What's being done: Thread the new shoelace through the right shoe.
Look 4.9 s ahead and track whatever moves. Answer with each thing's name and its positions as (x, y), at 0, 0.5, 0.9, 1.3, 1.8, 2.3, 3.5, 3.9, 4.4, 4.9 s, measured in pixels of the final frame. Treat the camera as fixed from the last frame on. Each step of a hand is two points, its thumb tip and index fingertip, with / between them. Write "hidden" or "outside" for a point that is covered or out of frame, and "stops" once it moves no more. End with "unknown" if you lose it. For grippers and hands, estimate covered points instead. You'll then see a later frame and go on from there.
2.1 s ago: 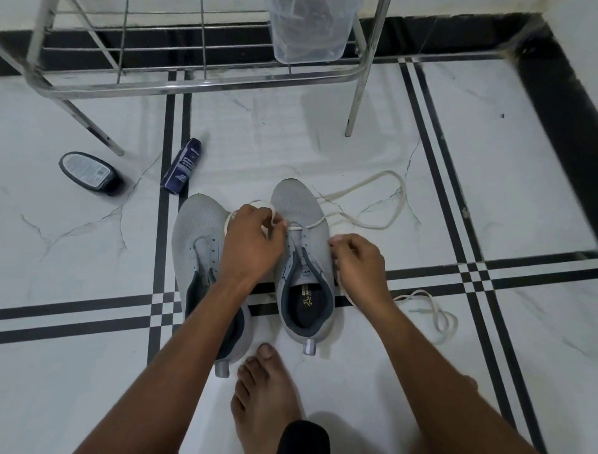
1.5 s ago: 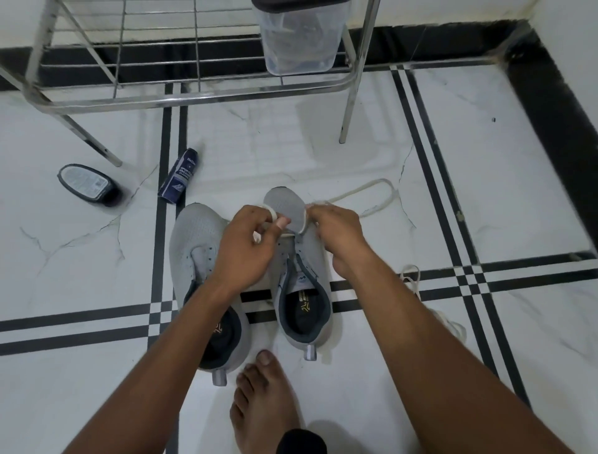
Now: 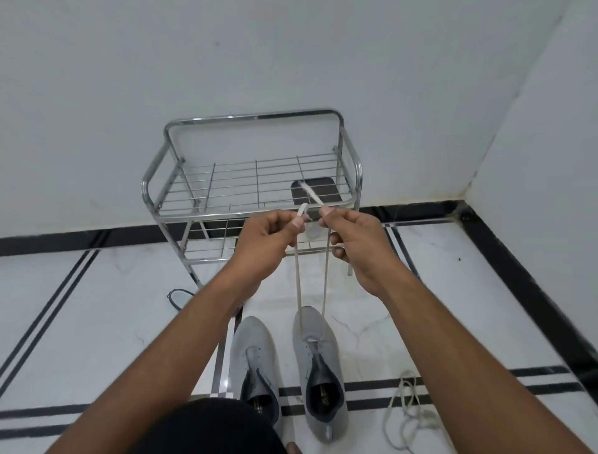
grey sneaker: (318, 370) (318, 370) (318, 370) (318, 370) (318, 370) (318, 370) (313, 343) stops
white shoelace: (313, 262) (317, 237) (320, 233) (320, 232) (325, 230) (323, 233) (320, 311) (319, 312) (318, 313) (323, 316)
left hand: (298, 219)/(302, 221) (307, 165)/(313, 163) (313, 152)/(314, 155) (316, 146)/(317, 149) (318, 147)/(322, 150) (313, 157)/(317, 162) (315, 356)/(307, 352) (302, 346)/(306, 344) (298, 342)/(302, 340) (305, 339)/(307, 340)
right hand: (324, 209)/(320, 221) (328, 165)/(320, 170) (333, 159)/(331, 160) (335, 151)/(330, 153) (336, 147)/(331, 146) (336, 158)/(331, 155) (321, 346)/(317, 346) (313, 345)/(311, 348) (312, 342)/(311, 340) (304, 371)/(332, 350)

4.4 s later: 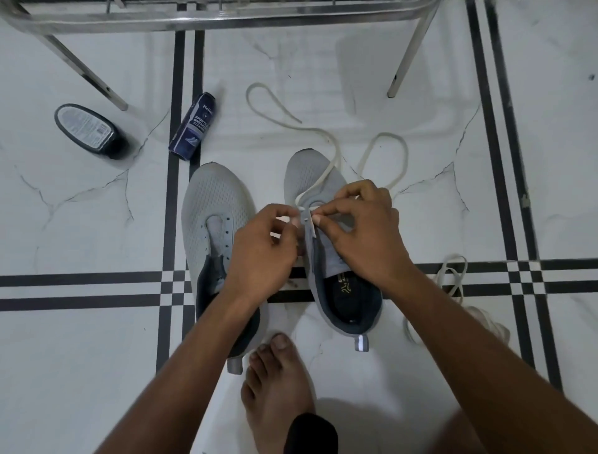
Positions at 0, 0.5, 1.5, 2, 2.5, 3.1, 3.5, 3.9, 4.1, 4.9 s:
grey sneaker: (329, 243) (331, 239) (336, 238) (336, 239) (333, 238) (332, 237) (330, 243) (336, 251) (340, 250) (341, 242)
white shoelace: (333, 168) (345, 177) (350, 183) (353, 185) (354, 184) (348, 186) (337, 194) stops
left hand: (295, 218)/(303, 215) (308, 215)/(311, 218) (302, 202)/(296, 208) (312, 190)/(298, 199) (274, 177)/(283, 198) (279, 212)/(289, 195) (237, 226)/(249, 211) (343, 238)/(341, 238) (349, 232)/(348, 237) (342, 233)/(327, 224)
right hand: (318, 216)/(317, 212) (305, 268)/(352, 231) (310, 264)/(348, 240) (311, 264)/(349, 239) (310, 263)/(347, 239) (312, 264)/(347, 240) (334, 253)/(345, 236) (360, 248)/(351, 247) (369, 244)/(365, 242) (373, 245)/(365, 242)

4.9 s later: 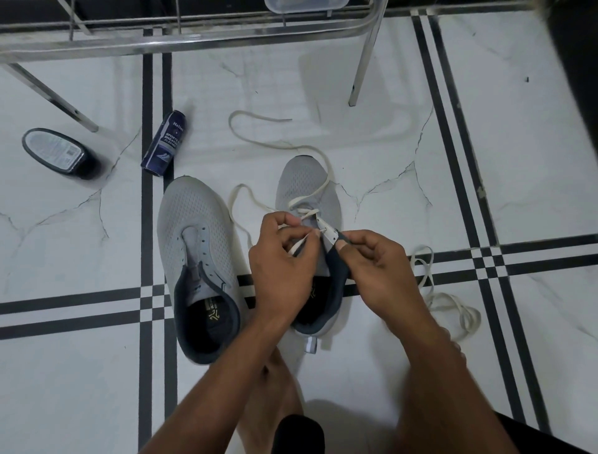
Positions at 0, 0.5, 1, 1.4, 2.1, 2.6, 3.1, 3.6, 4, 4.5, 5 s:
grey sneaker: (316, 243) (315, 245) (311, 247) (309, 247) (307, 250) (306, 250) (306, 250) (308, 250) (310, 254) (308, 249) (304, 254)
white shoelace: (308, 197) (307, 198) (307, 209) (302, 210) (305, 214) (304, 216) (308, 219) (310, 209) (312, 219) (308, 228) (303, 215)
left hand: (313, 232)/(298, 226) (315, 236)/(307, 216) (311, 250)/(281, 273) (313, 253)/(284, 275) (310, 253)/(283, 276) (310, 253)/(282, 278) (304, 251)/(285, 272) (305, 212)/(324, 230) (339, 247)/(336, 261) (327, 310)/(327, 309) (284, 257)/(285, 251)
right hand: (343, 242)/(336, 239) (331, 230)/(325, 237) (366, 214)/(353, 235) (334, 222)/(328, 239) (332, 222)/(329, 240) (323, 225)/(322, 245) (347, 226)/(337, 232) (332, 258)/(323, 258) (344, 286)/(333, 284) (389, 181)/(370, 189) (317, 232)/(318, 254)

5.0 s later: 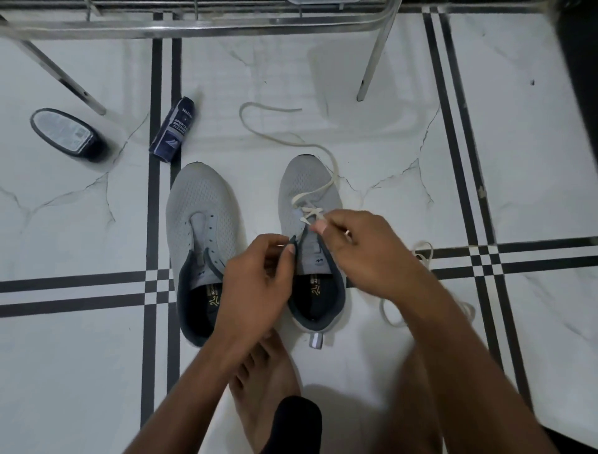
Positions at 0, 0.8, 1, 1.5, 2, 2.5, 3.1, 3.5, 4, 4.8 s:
grey sneaker: (309, 243) (308, 239) (307, 240) (305, 240) (309, 240) (312, 234) (313, 234) (315, 234) (317, 233) (323, 224)
white shoelace: (310, 206) (307, 207) (306, 207) (302, 205) (300, 206) (302, 202) (304, 201) (309, 201) (308, 200) (317, 195)
left hand: (290, 246)/(290, 240) (280, 247)/(285, 246) (280, 248)/(285, 247) (284, 247)/(292, 242) (266, 217)/(273, 224) (256, 196)/(263, 201) (251, 188)/(258, 196) (305, 229)/(302, 234) (264, 209)/(270, 189) (321, 240)/(315, 251)
right hand: (323, 222)/(323, 244) (303, 246)/(303, 249) (304, 244)/(304, 248) (308, 243)/(310, 253) (308, 277)/(351, 243) (314, 271)/(359, 246) (315, 270)/(347, 247) (317, 269)/(347, 249) (314, 262)/(343, 243) (349, 241)/(340, 239)

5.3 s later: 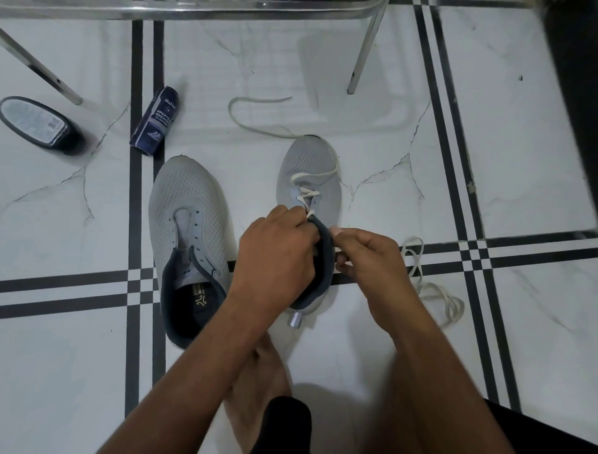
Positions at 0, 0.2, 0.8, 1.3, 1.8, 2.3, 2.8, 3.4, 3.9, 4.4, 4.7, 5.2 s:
white shoelace: (306, 191) (310, 192) (310, 197) (310, 193) (313, 196) (309, 193) (312, 192) (305, 188) (305, 181) (304, 194) (324, 210) (304, 193)
left hand: (301, 242)/(301, 247) (300, 237)/(301, 246) (287, 248)/(260, 241) (285, 245)/(261, 244) (285, 245)/(254, 242) (283, 245)/(256, 243) (283, 237)/(281, 223) (281, 205)/(275, 210) (287, 118)/(292, 162) (296, 156)/(319, 180) (305, 241)/(300, 222) (282, 184)/(292, 183)
right hand: (336, 232)/(324, 242) (326, 234)/(321, 241) (349, 223)/(343, 236) (313, 221)/(311, 242) (336, 212)/(329, 235) (336, 217)/(329, 235) (356, 215)/(338, 222) (338, 205)/(352, 201) (322, 207)/(305, 210) (284, 248)/(286, 260) (345, 190)/(313, 206) (314, 217)/(318, 215)

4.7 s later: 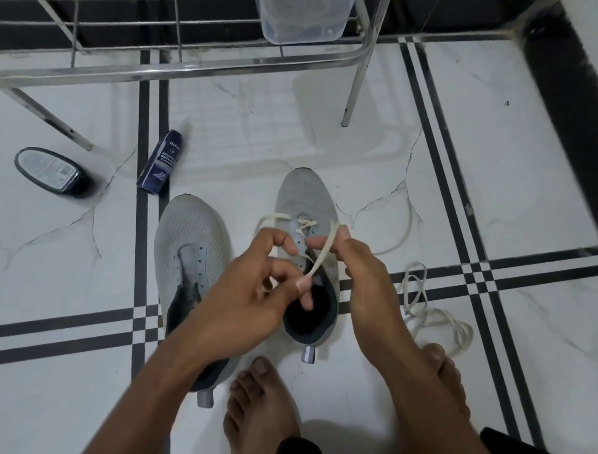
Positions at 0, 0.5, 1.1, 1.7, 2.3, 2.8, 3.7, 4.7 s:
grey sneaker: (307, 255) (306, 254) (311, 270) (314, 272) (313, 273) (319, 272) (322, 276) (330, 281)
white shoelace: (322, 245) (303, 228) (305, 247) (306, 247) (307, 245) (315, 245) (312, 253) (325, 258)
left hand: (305, 277)/(300, 258) (282, 220)/(291, 219) (299, 250)/(301, 249) (301, 248)/(302, 251) (299, 249)/(301, 252) (311, 245)/(299, 262) (313, 261)/(301, 254) (333, 313)/(308, 306)
right hand: (342, 226)/(312, 241) (313, 251)/(318, 248) (320, 253)/(333, 274) (310, 247)/(331, 259) (321, 247)/(335, 259) (329, 245)/(340, 265) (332, 240)/(330, 248) (361, 229)/(358, 216)

